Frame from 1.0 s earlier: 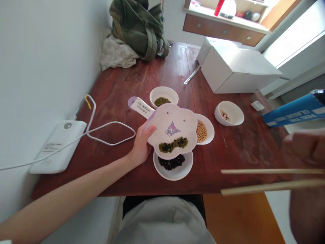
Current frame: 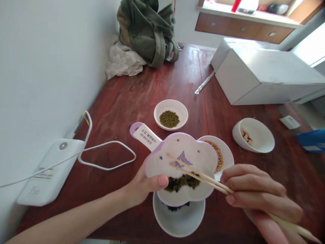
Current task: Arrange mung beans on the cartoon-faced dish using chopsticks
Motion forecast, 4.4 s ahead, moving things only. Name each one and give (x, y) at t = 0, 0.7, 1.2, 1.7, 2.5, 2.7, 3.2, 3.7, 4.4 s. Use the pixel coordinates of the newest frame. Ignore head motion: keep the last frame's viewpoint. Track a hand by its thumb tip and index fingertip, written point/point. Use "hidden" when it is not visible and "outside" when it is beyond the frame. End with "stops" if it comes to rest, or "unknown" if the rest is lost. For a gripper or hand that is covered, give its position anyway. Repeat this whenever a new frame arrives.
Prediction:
pair of wooden chopsticks: (231, 193) (218, 213) (226, 193) (217, 197) (218, 201) (223, 198) (223, 196) (221, 196) (219, 202)
left hand: (167, 181)/(183, 148) (165, 181)/(181, 157) (165, 175)/(181, 155) (168, 180)/(181, 158) (167, 180)/(182, 157) (167, 179)/(182, 155) (166, 179)/(180, 157) (164, 178)/(179, 157) (166, 178)/(181, 155)

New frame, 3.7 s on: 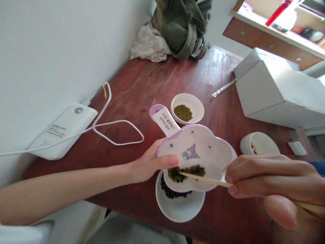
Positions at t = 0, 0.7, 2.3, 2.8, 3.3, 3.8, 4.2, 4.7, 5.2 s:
pair of wooden chopsticks: (239, 188) (238, 192) (239, 191) (236, 189) (238, 186) (239, 184) (235, 187) (239, 192) (244, 195)
right hand: (280, 238)/(234, 201) outside/(236, 209) (275, 208)/(233, 204) (271, 192)/(232, 202) unknown

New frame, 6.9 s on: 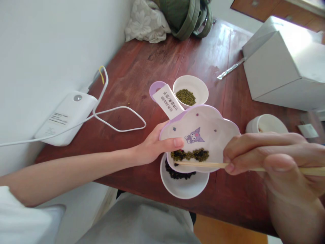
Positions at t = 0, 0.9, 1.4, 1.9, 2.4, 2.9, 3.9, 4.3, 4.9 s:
flower-shaped cartoon dish with purple handle: (198, 138) (198, 137) (197, 139) (195, 137) (189, 136) stops
pair of wooden chopsticks: (241, 167) (240, 167) (249, 176) (284, 187) (255, 184) (253, 180) (255, 182) (255, 180) (259, 181)
left hand: (185, 142)/(196, 126) (179, 138)/(194, 125) (176, 132)/(193, 122) (169, 123)/(188, 123) (167, 126)/(179, 120) (165, 127)/(175, 120) (164, 128)/(172, 119) (166, 126)/(175, 118) (166, 127)/(175, 118)
right hand: (273, 161)/(235, 176) (264, 158)/(231, 171) (276, 185)/(231, 181) (299, 175)/(245, 180) (275, 186)/(225, 179) (280, 180)/(224, 175) (296, 187)/(228, 179) (304, 184)/(232, 178) (324, 189)/(235, 180)

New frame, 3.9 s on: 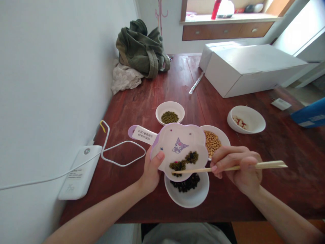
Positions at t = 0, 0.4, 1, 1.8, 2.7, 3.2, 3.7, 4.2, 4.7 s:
pair of wooden chopsticks: (227, 168) (228, 166) (231, 166) (231, 162) (224, 164) (242, 158) (255, 178) (252, 168) (245, 162)
right hand: (248, 160)/(213, 173) (254, 156)/(216, 171) (262, 155)/(219, 172) (256, 152)/(217, 169) (251, 147)/(215, 170) (291, 143)/(237, 163) (308, 191)/(239, 179) (300, 164)/(238, 172) (283, 154)/(230, 166)

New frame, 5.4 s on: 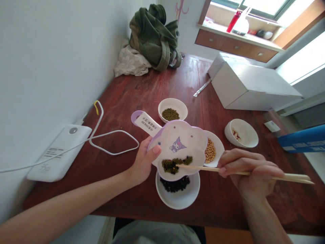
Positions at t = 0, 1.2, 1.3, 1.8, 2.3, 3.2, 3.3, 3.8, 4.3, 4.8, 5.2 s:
pair of wooden chopsticks: (239, 172) (229, 169) (227, 170) (229, 169) (220, 170) (234, 168) (233, 172) (241, 175) (230, 173) (225, 172) (220, 170)
left hand: (156, 145)/(168, 138) (156, 145)/(169, 136) (156, 145)/(169, 136) (155, 146)/(169, 138) (156, 147)/(169, 137) (154, 144)/(167, 136) (154, 145)/(167, 138) (154, 144)/(167, 140) (154, 145)/(168, 140) (151, 149)/(160, 142) (153, 150)/(162, 144)
right hand: (280, 173)/(221, 176) (266, 161)/(217, 174) (265, 161)/(217, 175) (255, 158)/(215, 172) (244, 164)/(209, 173) (268, 161)/(223, 172) (262, 164)/(219, 176) (253, 171)/(216, 175) (255, 168)/(215, 173) (245, 182)/(206, 180) (250, 176)/(208, 181)

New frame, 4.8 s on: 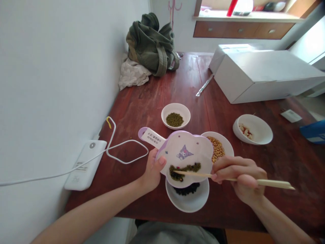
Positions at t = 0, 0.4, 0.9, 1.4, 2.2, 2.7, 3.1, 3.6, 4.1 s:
pair of wooden chopsticks: (230, 178) (225, 176) (228, 178) (225, 178) (227, 179) (227, 179) (237, 172) (229, 175) (226, 174)
left hand: (158, 157)/(167, 148) (160, 158)/(169, 149) (164, 156)/(179, 143) (166, 157)/(182, 151) (167, 159)/(181, 151) (166, 156)/(181, 151) (164, 155)/(180, 147) (164, 156)/(179, 145) (164, 156)/(181, 149)
right hand: (248, 189)/(212, 185) (253, 183)/(215, 186) (260, 180)/(217, 184) (257, 177)/(217, 184) (260, 175)/(219, 184) (260, 175)/(220, 184) (281, 167)/(230, 177) (253, 172)/(217, 177) (256, 167)/(218, 177)

